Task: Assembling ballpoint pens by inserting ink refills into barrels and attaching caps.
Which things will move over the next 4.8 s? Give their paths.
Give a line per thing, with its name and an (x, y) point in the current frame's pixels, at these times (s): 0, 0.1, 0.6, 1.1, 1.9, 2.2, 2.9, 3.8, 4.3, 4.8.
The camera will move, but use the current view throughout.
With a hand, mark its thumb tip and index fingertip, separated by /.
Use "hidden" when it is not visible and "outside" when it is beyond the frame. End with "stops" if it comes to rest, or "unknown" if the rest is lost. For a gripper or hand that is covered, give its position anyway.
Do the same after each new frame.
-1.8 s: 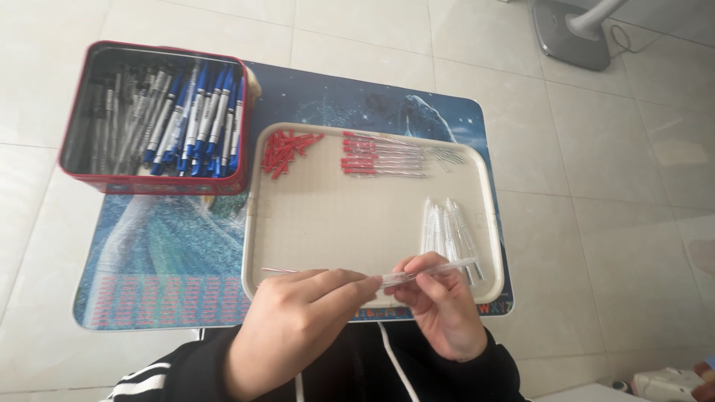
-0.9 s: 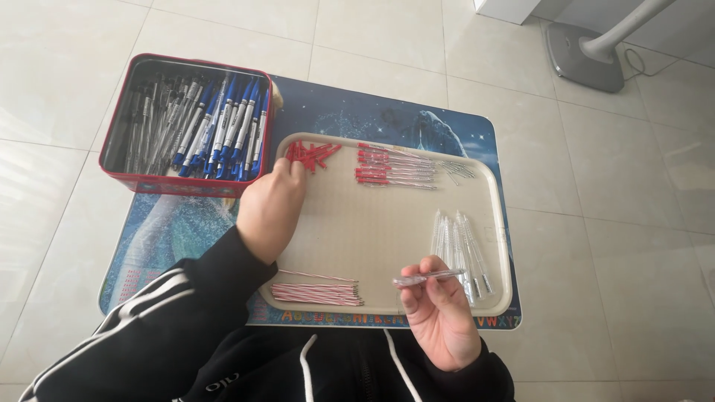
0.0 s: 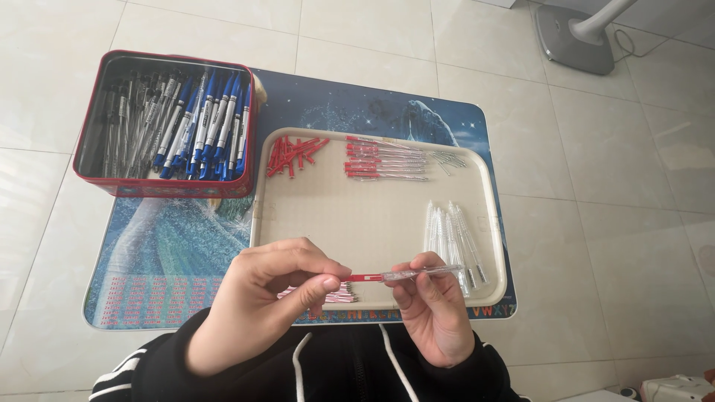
clear pen barrel: (425, 272) (421, 278) (422, 300) (413, 306) (418, 305) (415, 293) (417, 302) (398, 145) (386, 144) hidden
red pen cap: (362, 278) (361, 284) (386, 318) (348, 295) (355, 290) (378, 299) (355, 287) (357, 180) (357, 139) hidden
left hand: (336, 285)/(348, 282) (344, 295)/(350, 290) (366, 332)/(378, 314) (374, 302)/(371, 303) (379, 299)/(375, 300) (342, 288)/(390, 292) (376, 295)/(371, 293) (355, 152)/(358, 162) (330, 249)/(325, 245) (303, 266)/(297, 272)
right hand: (421, 277)/(413, 269) (418, 284)/(409, 276) (407, 311)/(400, 305) (383, 309)/(381, 298) (386, 306)/(383, 295) (410, 301)/(401, 292) (384, 303)/(382, 291) (422, 281)/(418, 259) (429, 279)/(429, 257) (496, 204)/(495, 194)

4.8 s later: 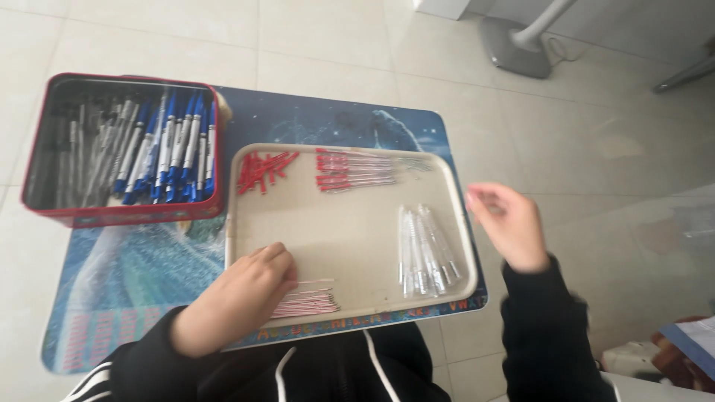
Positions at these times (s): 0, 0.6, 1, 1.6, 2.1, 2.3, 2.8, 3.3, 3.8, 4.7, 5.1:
red ink refill: (297, 283) (295, 256) (297, 254) (297, 256) (296, 259) (296, 259) (296, 258) (368, 318) (416, 354) (405, 341) (403, 342)
small metal spring: hidden hidden hidden hidden hidden hidden (436, 169) (433, 220) (428, 310) (413, 306) (411, 307)
left hand: (290, 278)/(285, 284) (282, 261)/(277, 271) (283, 260)/(278, 269) (285, 262)/(279, 271) (284, 265)/(279, 273) (284, 265)/(279, 272) (283, 264)/(279, 273) (339, 319)/(350, 318) (380, 365)/(386, 360) (372, 352)/(381, 349) (369, 355)/(379, 348)
right hand: (466, 201)/(464, 193) (434, 169)/(433, 166) (448, 168)/(439, 164) (443, 172)/(438, 173) (429, 168)/(431, 170) (434, 167)/(434, 170) (442, 171)/(435, 166) (448, 274)/(441, 244) (438, 306)/(432, 278) (467, 255)/(468, 248) (463, 258)/(460, 249)

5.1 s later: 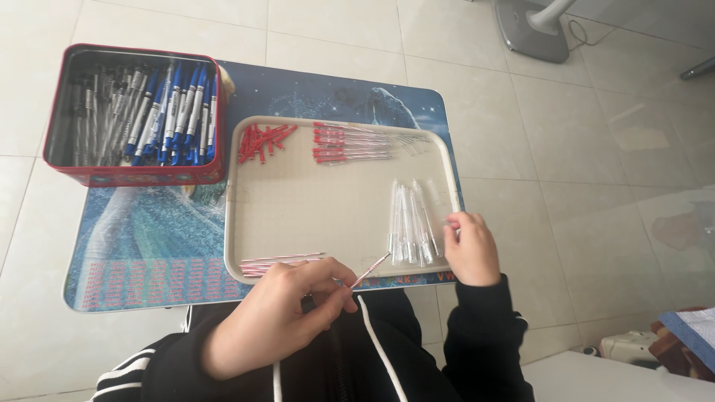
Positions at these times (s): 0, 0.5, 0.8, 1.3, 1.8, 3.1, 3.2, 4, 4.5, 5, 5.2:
clear pen barrel: (439, 214) (438, 239) (436, 238) (434, 255) (410, 240) (416, 250) (416, 252) (408, 271) (411, 274) (408, 274) (406, 269)
red pen cap: hidden hidden hidden hidden hidden (349, 258) (349, 260) (367, 275) (369, 277) (363, 281) (363, 274)
left hand: (342, 298)/(351, 292) (348, 292)/(350, 290) (347, 290)/(351, 290) (340, 276)/(345, 275) (271, 182)/(270, 181) (322, 270)/(330, 272) (324, 272)/(333, 272) (337, 264)/(376, 262) (342, 269)/(376, 262) stops
right hand: (450, 228)/(448, 221) (427, 245)/(418, 244) (424, 245)/(415, 247) (409, 256)/(403, 260) (420, 244)/(412, 230) (407, 256)/(405, 244) (405, 258)/(403, 246) (395, 278)/(390, 272) stops

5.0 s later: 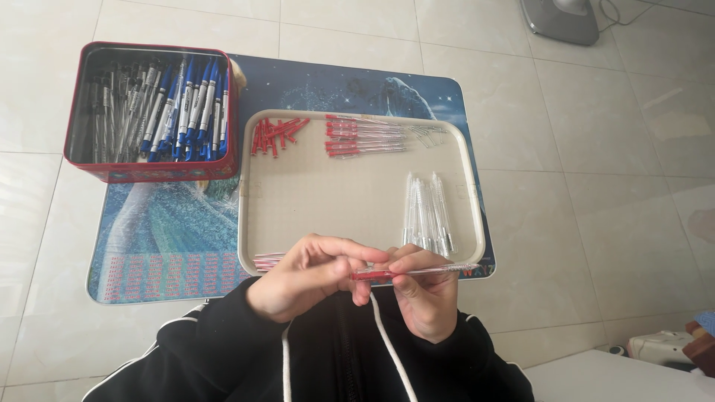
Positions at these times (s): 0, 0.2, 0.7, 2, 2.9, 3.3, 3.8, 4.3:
clear pen barrel: (418, 270) (417, 266) (421, 257) (423, 256) (366, 125) stops
red pen cap: (373, 276) (373, 269) (382, 256) (377, 250) (344, 151) (333, 118) stops
left hand: (350, 268)/(386, 259) (348, 266)/(384, 255) (360, 265)/(356, 261) (360, 260)/(358, 253) (330, 140)/(334, 146) (330, 169)/(323, 174) (288, 246)/(280, 243) (294, 251)/(281, 244)
right hand: (399, 278)/(395, 271) (401, 272)/(397, 268) (402, 261)/(399, 254) (403, 259)/(402, 252) (401, 245)/(402, 216) (431, 234)/(428, 223) (444, 136)/(447, 132) (434, 133)/(435, 128)

